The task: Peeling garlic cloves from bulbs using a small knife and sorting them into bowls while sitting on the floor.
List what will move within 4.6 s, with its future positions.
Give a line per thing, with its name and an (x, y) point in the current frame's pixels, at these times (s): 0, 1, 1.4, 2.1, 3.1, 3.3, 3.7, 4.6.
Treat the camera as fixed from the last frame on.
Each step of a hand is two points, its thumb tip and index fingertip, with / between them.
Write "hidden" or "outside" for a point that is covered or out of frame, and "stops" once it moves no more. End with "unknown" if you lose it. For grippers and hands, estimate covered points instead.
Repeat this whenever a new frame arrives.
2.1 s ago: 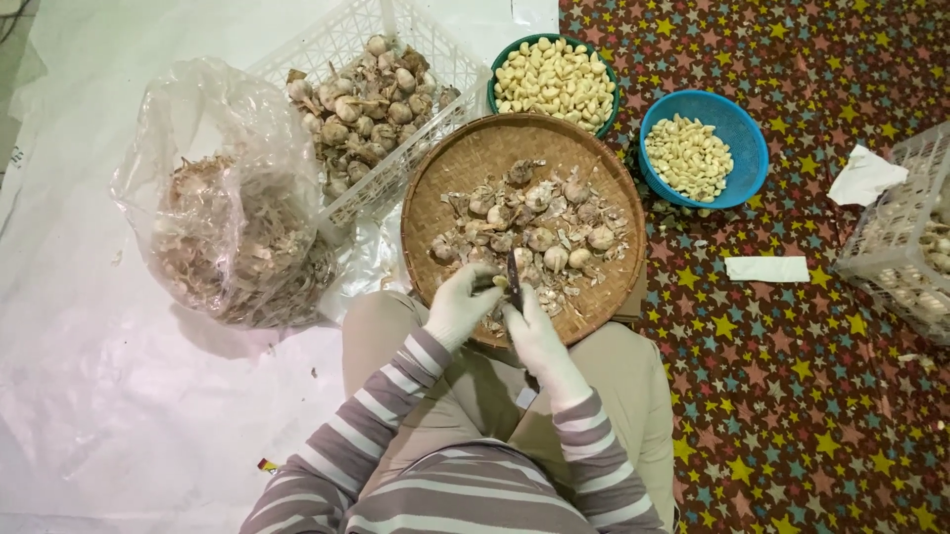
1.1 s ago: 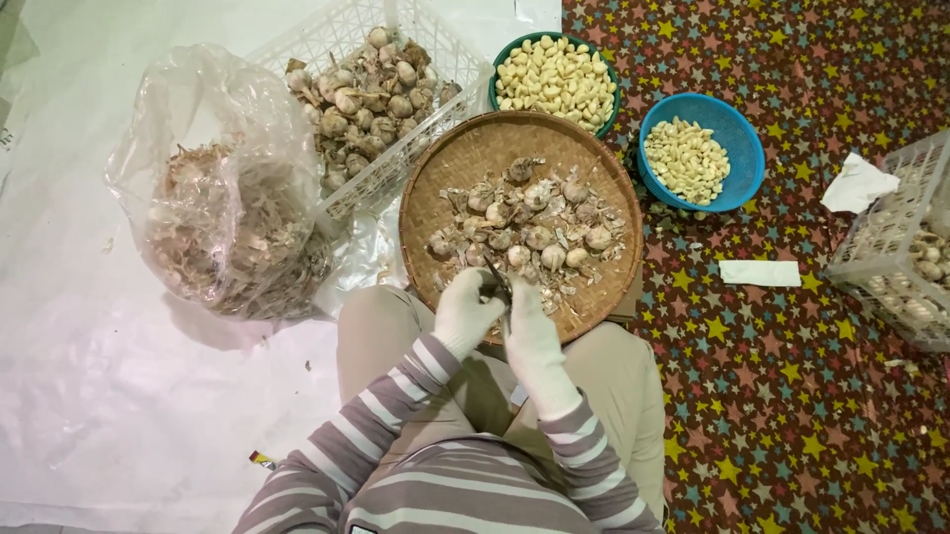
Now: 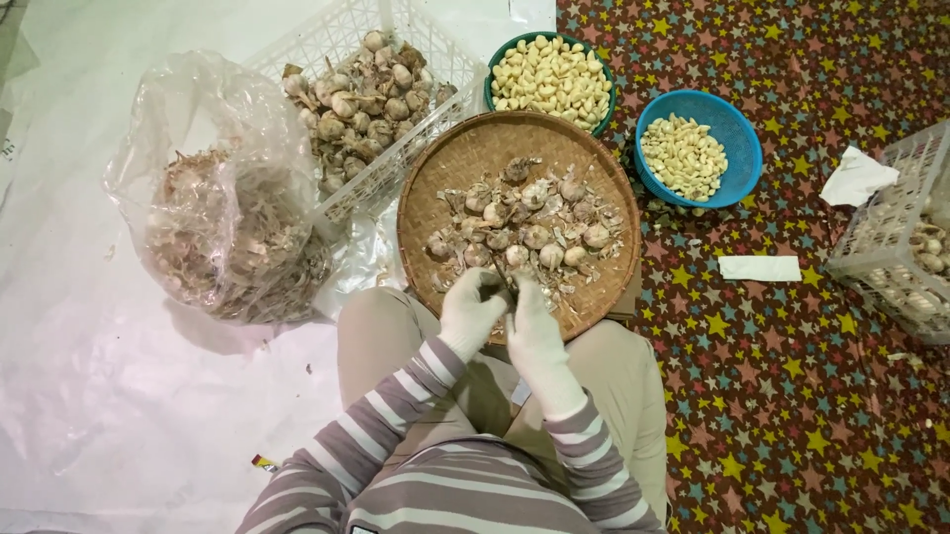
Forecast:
small dark knife: (508, 288) (517, 287) (527, 283) (522, 285) (525, 287) (522, 286) (527, 288) (536, 286)
garlic clove: (497, 292) (508, 291) (517, 287) (513, 290) (511, 286) (513, 288) stops
left hand: (506, 299)/(498, 284) (505, 304)/(505, 292) (509, 293)/(506, 281) (513, 304)/(508, 291) (509, 293)/(507, 276) (509, 294)/(507, 279) (510, 291)/(511, 275) (517, 303)/(518, 262)
right hand: (509, 313)/(513, 271) (521, 315)/(523, 279) (521, 310)/(526, 278) (517, 311)/(521, 283) (520, 301)/(522, 273) (525, 304)/(524, 276) (522, 308)/(524, 283) (521, 302)/(527, 288)

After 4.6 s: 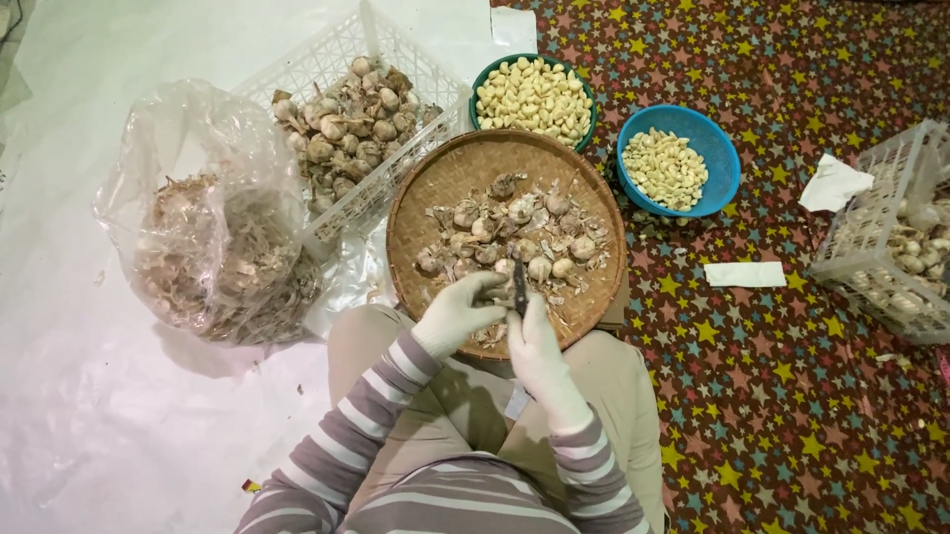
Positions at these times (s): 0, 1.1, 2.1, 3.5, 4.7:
garlic clove: (505, 300) (496, 300) (486, 293) (501, 293) (492, 292)
left hand: (503, 315)/(503, 275) (499, 310)/(477, 245) (476, 284)/(484, 276) (493, 297)/(498, 277) (494, 294)/(492, 277)
right hand: (507, 314)/(512, 300) (499, 306)/(500, 297) (523, 298)/(522, 304) (511, 303)/(516, 287) (509, 318)/(507, 292)

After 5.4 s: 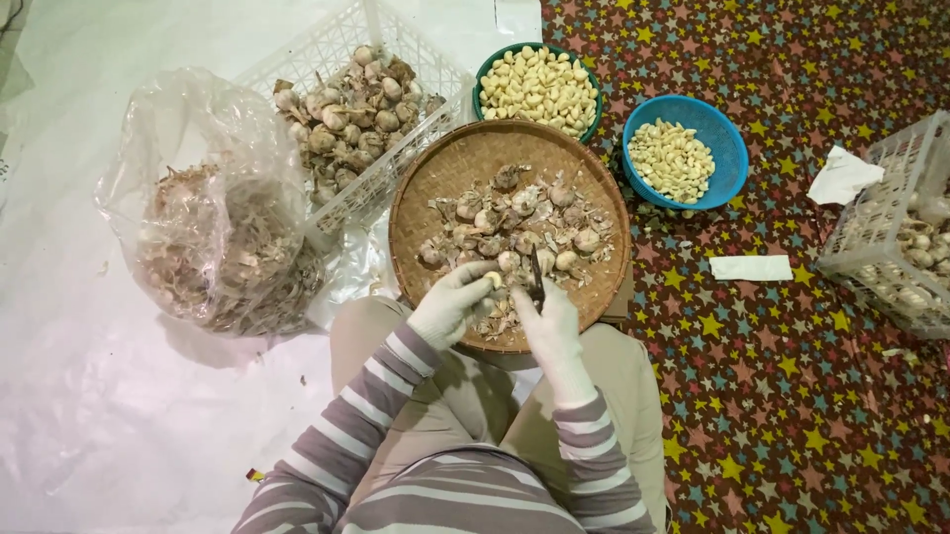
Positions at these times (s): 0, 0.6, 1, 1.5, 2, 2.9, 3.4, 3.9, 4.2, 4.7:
small dark knife: (537, 286) (543, 285) (545, 283) (530, 284) (549, 285) (528, 290) (548, 295) (515, 294) (520, 287) (522, 286)
garlic clove: (494, 279) (491, 277) (487, 273) (499, 282) (505, 279) (505, 285) (510, 290) (504, 285) stops
left hand: (491, 281)/(495, 266) (485, 267)/(490, 280) (479, 264)/(485, 277) (493, 285)/(491, 274) (505, 290)/(505, 272) (501, 298)/(502, 274) (506, 302)/(506, 278) (496, 290)/(501, 275) stops
right hand: (511, 291)/(520, 289) (520, 286)/(526, 282) (512, 281)/(513, 273) (495, 288)/(503, 271) (518, 286)/(511, 274) (513, 303)/(514, 285) (518, 296)/(510, 291) (505, 305)/(508, 284) stops

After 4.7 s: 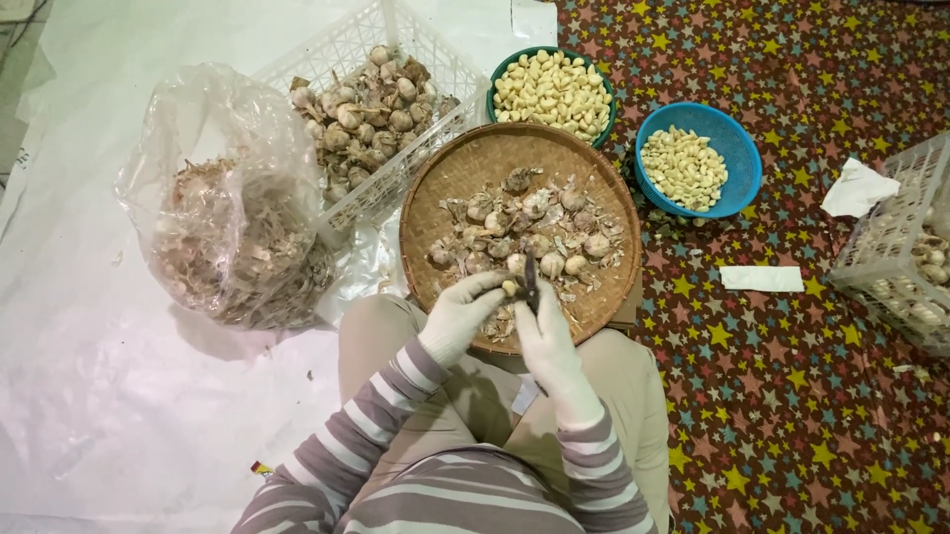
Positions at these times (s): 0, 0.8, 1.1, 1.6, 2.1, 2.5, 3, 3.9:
small dark knife: (531, 291) (556, 282) (562, 289) (543, 286) (544, 299) (529, 291) stops
garlic clove: (509, 288) (491, 290) (484, 291) (511, 286) stops
left hand: (499, 296)/(505, 279) (502, 288)/(505, 262) (444, 256)/(497, 252) (507, 297)/(515, 267) (508, 298)/(510, 265) (509, 307)/(482, 240) (505, 310)/(469, 235) (511, 307)/(477, 243)
right hand: (515, 304)/(518, 283) (536, 290)/(527, 297) (533, 281)/(539, 291) (522, 289)/(511, 302) (528, 308)/(541, 284) (526, 307)/(529, 285) stops

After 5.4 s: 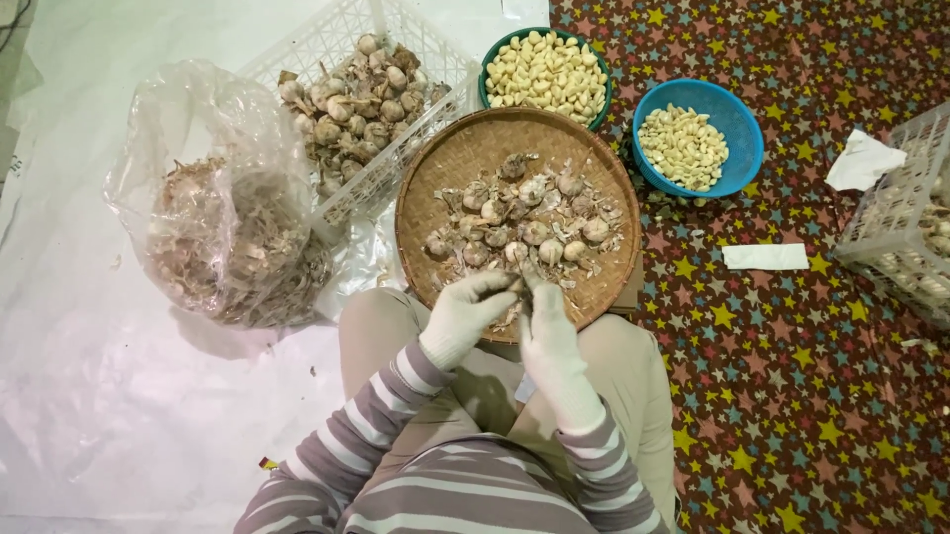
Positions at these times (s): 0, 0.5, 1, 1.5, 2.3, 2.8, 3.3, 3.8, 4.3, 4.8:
left hand: (517, 300)/(517, 281) (517, 303)/(513, 284) (511, 298)/(503, 259) (511, 296)/(503, 254) (517, 298)/(510, 290) (513, 302)/(501, 260) (515, 297)/(498, 242) (509, 296)/(493, 242) (516, 295)/(512, 272) (518, 301)/(512, 282)
right hand: (522, 314)/(525, 269) (523, 314)/(523, 281) (522, 311)/(523, 285) (518, 309)/(523, 291) (525, 305)/(529, 276) (533, 311)/(532, 279) (527, 309)/(527, 293) (519, 318)/(522, 295) (517, 306)/(524, 281) (527, 314)/(528, 270)

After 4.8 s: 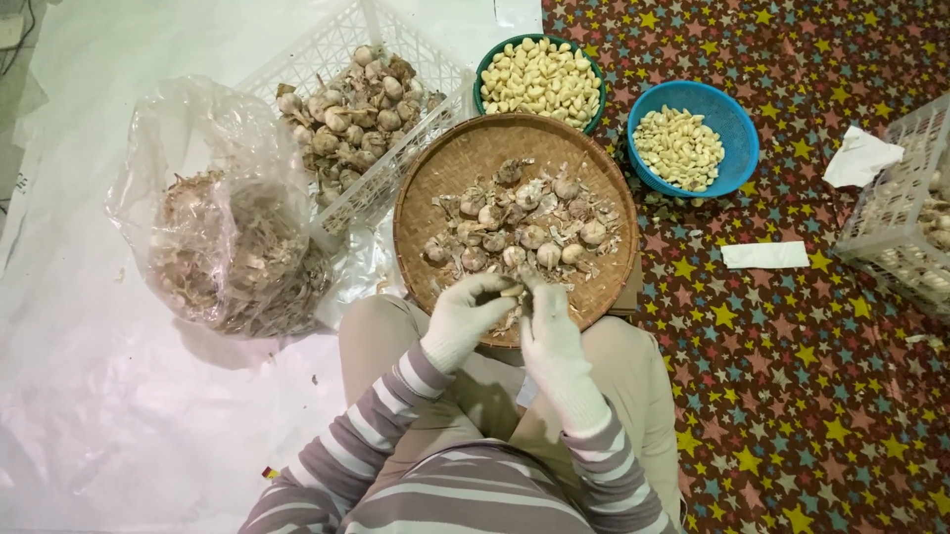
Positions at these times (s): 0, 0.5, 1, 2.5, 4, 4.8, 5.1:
left hand: (514, 306)/(508, 287) (513, 308)/(503, 261) (511, 304)/(496, 259) (508, 302)/(507, 281) (503, 299)/(497, 260) (513, 306)/(502, 273) (511, 299)/(496, 268)
right hand: (524, 318)/(523, 274) (526, 322)/(525, 293) (515, 313)/(520, 294) (518, 308)/(521, 287) (516, 321)/(523, 304) (521, 309)/(526, 290) (522, 309)/(524, 293)

